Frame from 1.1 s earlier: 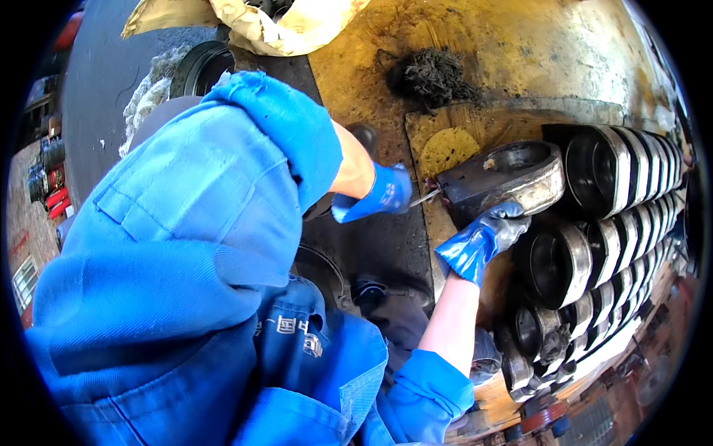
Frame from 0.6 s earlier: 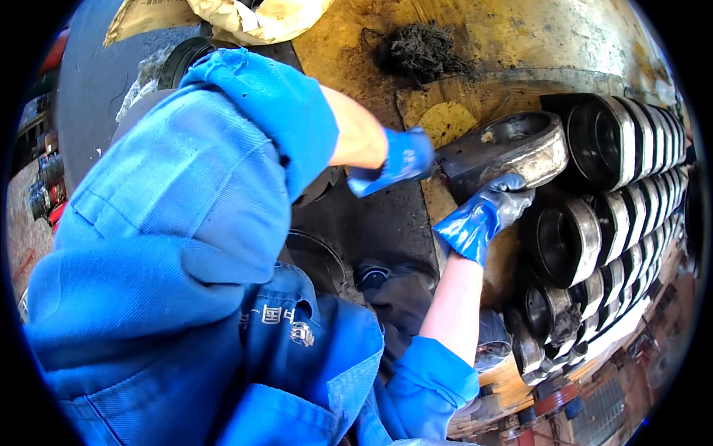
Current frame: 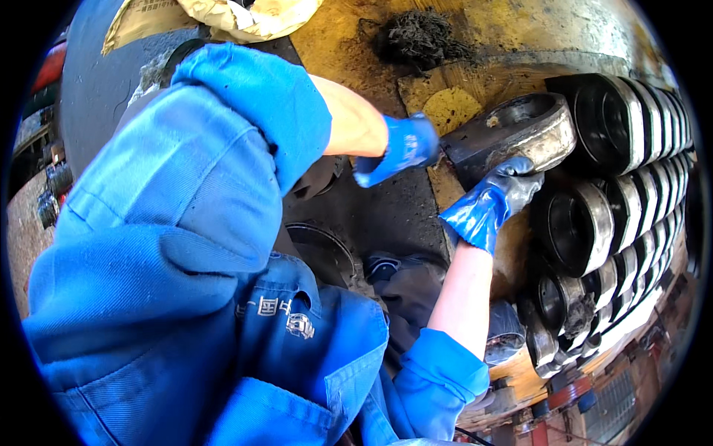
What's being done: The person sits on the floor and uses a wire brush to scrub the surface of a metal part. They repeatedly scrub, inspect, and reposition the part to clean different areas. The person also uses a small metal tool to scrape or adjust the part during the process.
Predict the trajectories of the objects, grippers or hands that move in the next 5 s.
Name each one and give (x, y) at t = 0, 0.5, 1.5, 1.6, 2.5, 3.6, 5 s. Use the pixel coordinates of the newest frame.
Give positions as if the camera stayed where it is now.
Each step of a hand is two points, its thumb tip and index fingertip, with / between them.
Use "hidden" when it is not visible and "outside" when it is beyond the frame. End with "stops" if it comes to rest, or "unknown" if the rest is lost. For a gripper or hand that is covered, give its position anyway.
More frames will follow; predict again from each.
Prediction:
thin bent metal scraping tool: hidden (426, 159) (403, 182) (407, 184) (411, 176) hidden hidden
left hand: (379, 165)/(383, 166) (401, 154)/(397, 154) (343, 205)/(352, 196) (348, 204)/(357, 195) (364, 196)/(359, 177) (419, 149)/(412, 126) (439, 142)/(442, 143)
right hand: (527, 159)/(536, 171) (525, 156)/(536, 170) (514, 169)/(531, 169) (508, 187)/(528, 184) (538, 289)/(558, 264) (553, 311)/(563, 295) (431, 147)/(447, 122)

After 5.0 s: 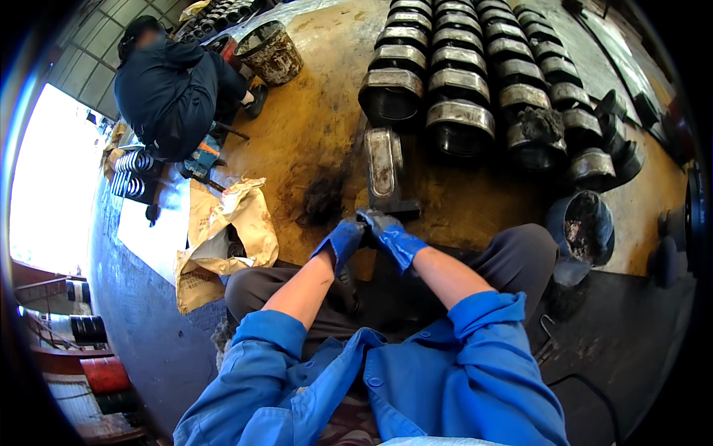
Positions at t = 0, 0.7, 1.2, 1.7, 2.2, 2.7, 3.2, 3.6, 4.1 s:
left hand: (368, 221)/(373, 221) (363, 193)/(354, 183) (322, 139)/(324, 131) (289, 120)/(296, 113) (268, 123)/(279, 113) (260, 140)/(267, 123) (264, 149)/(265, 132) (260, 137)/(260, 124) (262, 150)/(262, 138)
right hand: (362, 225)/(356, 211) (375, 229)/(383, 217) (376, 235)/(384, 233) (386, 242)/(390, 243) (387, 232)/(387, 234) (384, 246)/(385, 246) (397, 243)/(398, 244) (378, 228)/(383, 233) (370, 215)/(377, 227)

